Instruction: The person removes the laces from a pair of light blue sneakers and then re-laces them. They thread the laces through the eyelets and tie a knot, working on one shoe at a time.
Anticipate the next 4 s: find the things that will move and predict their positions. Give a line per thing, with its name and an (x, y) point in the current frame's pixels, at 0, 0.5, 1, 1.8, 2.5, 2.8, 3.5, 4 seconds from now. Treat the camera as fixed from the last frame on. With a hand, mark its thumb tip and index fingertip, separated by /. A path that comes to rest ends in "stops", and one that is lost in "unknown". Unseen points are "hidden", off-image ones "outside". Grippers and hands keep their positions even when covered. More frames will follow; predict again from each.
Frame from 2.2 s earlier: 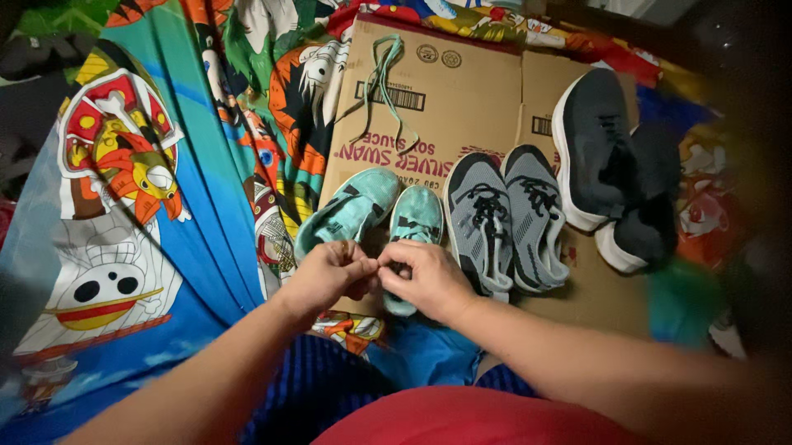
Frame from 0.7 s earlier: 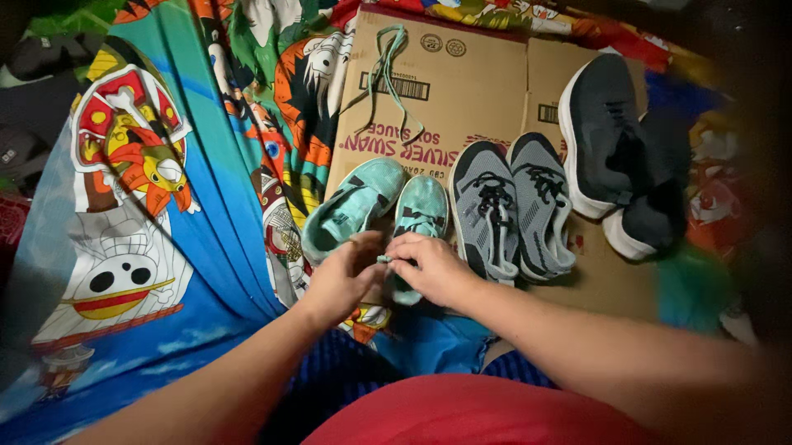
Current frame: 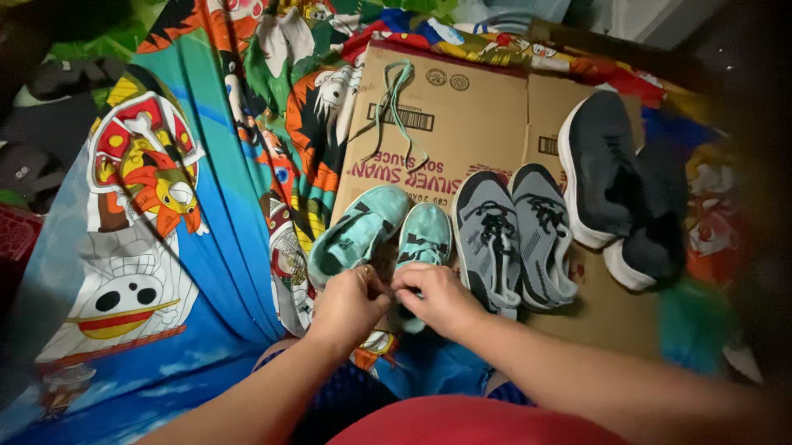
light blue sneaker: (422, 253) (421, 253) (421, 258) (429, 255) (394, 209) (406, 196) (410, 195) (399, 162)
left hand: (385, 299)/(378, 295) (407, 300)/(373, 270) (384, 291)/(376, 280) (378, 273)/(357, 236) (338, 240)/(305, 192) (344, 243)/(332, 198) (377, 201)/(357, 193) (342, 195)/(328, 146)
right hand: (400, 295)/(397, 288) (425, 302)/(451, 293) (442, 302)/(461, 288) (422, 275)/(425, 260) (395, 269)/(412, 244) (437, 234)/(441, 215) (435, 254)/(464, 219) (420, 224)/(483, 164)

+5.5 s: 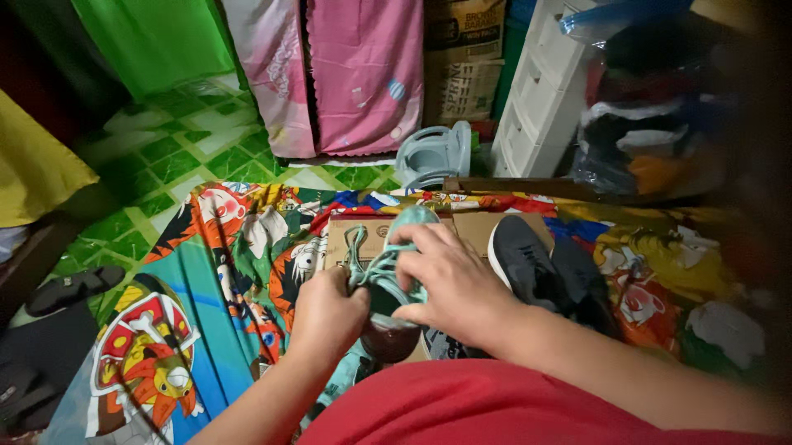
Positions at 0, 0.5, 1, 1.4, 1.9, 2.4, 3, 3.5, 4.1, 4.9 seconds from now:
light blue sneaker: (400, 272) (397, 270) (392, 297) (391, 291) (397, 269) (387, 240) (393, 267) (384, 275) (395, 259) (388, 258)
left hand: (360, 290)/(349, 294) (386, 311)/(365, 281) (382, 297)/(367, 282) (370, 296)/(353, 289) (364, 297)/(345, 271) (355, 277)/(346, 251) (363, 303)/(362, 261) (350, 304)/(348, 296) (350, 287)/(346, 284) (352, 284)/(347, 287)
right hand: (403, 315)/(415, 286) (401, 280)/(384, 254) (408, 321)/(400, 278) (430, 291)/(430, 282) (421, 282)/(430, 276) (421, 242)/(408, 249) (422, 258)/(419, 274) (417, 259)/(409, 265) (410, 250)/(413, 257) (414, 298)/(420, 277)

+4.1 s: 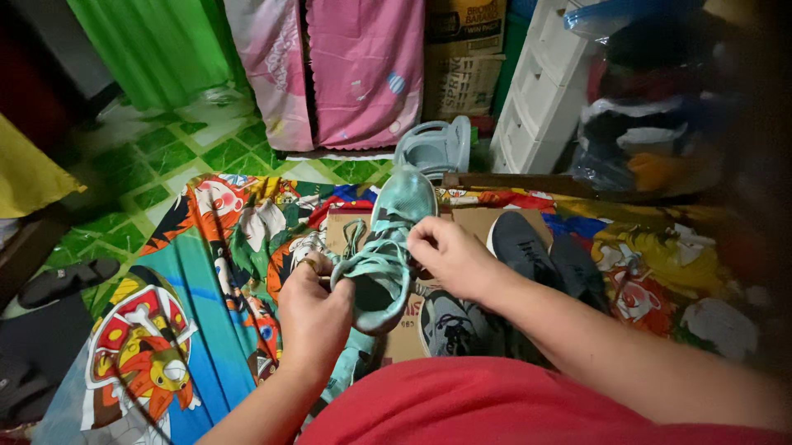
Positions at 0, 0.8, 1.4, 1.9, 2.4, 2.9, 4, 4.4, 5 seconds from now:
light blue sneaker: (389, 251) (382, 250) (396, 278) (397, 292) (386, 320) (397, 348) (389, 372) stops
light blue sneaker: (346, 368) (346, 368) (346, 368) (346, 368) (340, 357) (338, 352) (326, 349) (329, 386) (329, 386)
light blue shoelace: (353, 235) (353, 235) (353, 235) (353, 235) (353, 235) (353, 235) (353, 235) (301, 251) (291, 258)
left hand: (343, 279)/(339, 277) (346, 276)/(340, 280) (369, 285)/(354, 275) (385, 289)/(374, 280) (379, 340)/(378, 330) (312, 381)/(313, 382) (336, 387)/(344, 386) (276, 401)/(285, 405) (318, 200)/(324, 203)
right hand: (404, 242)/(407, 248) (408, 290)/(414, 269) (400, 271)/(393, 257) (399, 289)/(399, 266) (415, 343)/(409, 326) (432, 391)/(431, 368) (390, 291)/(392, 287) (368, 281)/(367, 268) (341, 200)/(334, 190)

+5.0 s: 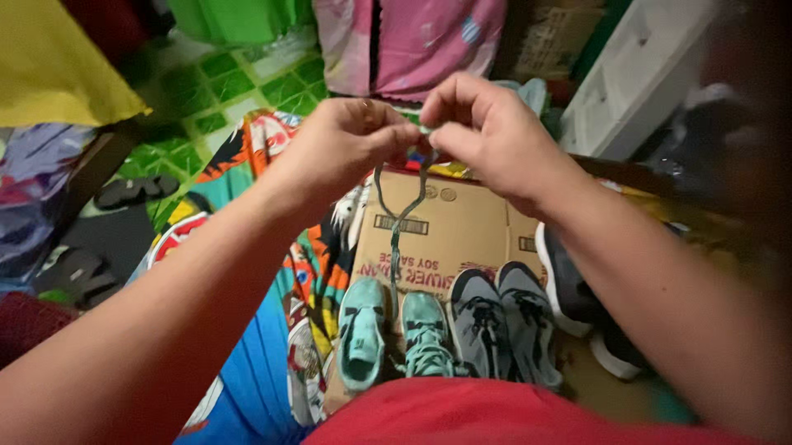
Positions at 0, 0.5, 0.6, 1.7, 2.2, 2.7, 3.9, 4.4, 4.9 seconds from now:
light blue sneaker: (360, 334) (360, 334) (360, 334) (360, 334) (360, 334) (360, 334) (360, 334) (403, 313) (410, 310)
light blue shoelace: (400, 204) (462, 113) (465, 147) (499, 245) (474, 272) (452, 291) (367, 239) (386, 255) (394, 250)
left hand: (414, 132)/(418, 137) (298, 76)/(290, 67) (269, 102)/(261, 94) (411, 252)/(417, 257) (224, 243)/(224, 246) (278, 196)/(278, 191) (235, 216)/(240, 209) (416, 291)/(417, 295) (417, 291)/(417, 294)
right hand: (440, 136)/(435, 123) (631, 149)/(605, 146) (659, 200)/(639, 198) (581, 237)/(566, 232) outside outside (565, 205)/(558, 204) (435, 290)/(440, 288) (435, 287)/(439, 283)

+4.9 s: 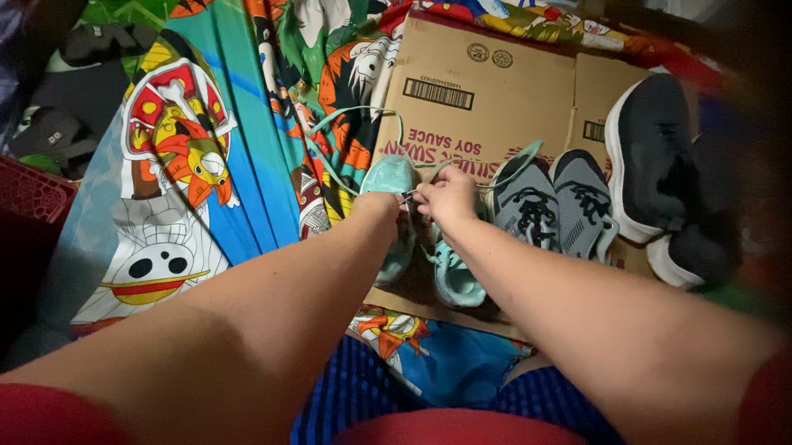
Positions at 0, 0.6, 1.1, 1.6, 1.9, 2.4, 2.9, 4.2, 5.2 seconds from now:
light blue sneaker: (391, 219) (386, 222) (388, 224) (385, 221) (379, 224) (381, 239) (370, 245) (362, 239) (356, 232)
light blue shoelace: (371, 138) (370, 138) (368, 140) (371, 133) (372, 135) (365, 162) (310, 242) (340, 200) (339, 186)
left hand: (398, 191)/(399, 195) (393, 198)/(393, 201) (393, 206)/(384, 212) (400, 212)/(391, 214) (392, 212)/(387, 205) (360, 242)/(356, 247) (264, 345)/(265, 367) (352, 218)/(353, 223) (350, 210)/(346, 206)
right hand: (421, 187)/(425, 183) (408, 190)/(412, 182) (408, 204)/(418, 200) (405, 223)/(412, 201) (404, 221)/(411, 202) (407, 219)/(416, 209) (411, 218)/(414, 214) (384, 218)/(379, 225) (386, 219)/(373, 219)

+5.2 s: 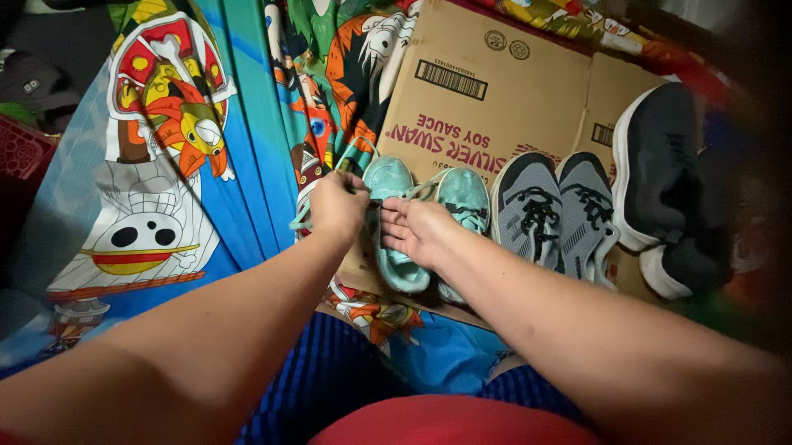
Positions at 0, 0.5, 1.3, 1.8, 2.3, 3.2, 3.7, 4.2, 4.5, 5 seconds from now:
light blue sneaker: (395, 225) (397, 223) (381, 217) (396, 225) (444, 225) (470, 249) (517, 304) (459, 269) (495, 299) (387, 313)
light blue shoelace: (353, 167) (352, 169) (342, 170) (327, 182) (438, 227) (512, 311) (575, 315) (514, 341) (509, 364) (482, 342)
left hand: (362, 193)/(358, 189) (371, 197)/(371, 193) (369, 206)/(354, 190) (382, 229)/(360, 186) (372, 220)/(347, 182) (432, 296)/(405, 241) (366, 210)/(370, 218) (419, 158)/(428, 157) (403, 143)/(418, 148) (375, 269)/(361, 234)
right hand: (398, 205)/(383, 205) (395, 208)/(385, 205) (380, 214)/(379, 213) (396, 219)/(401, 225) (504, 282)/(505, 298) (587, 364)/(571, 417) (668, 379)/(632, 427) outside outside (636, 435)/(558, 409)

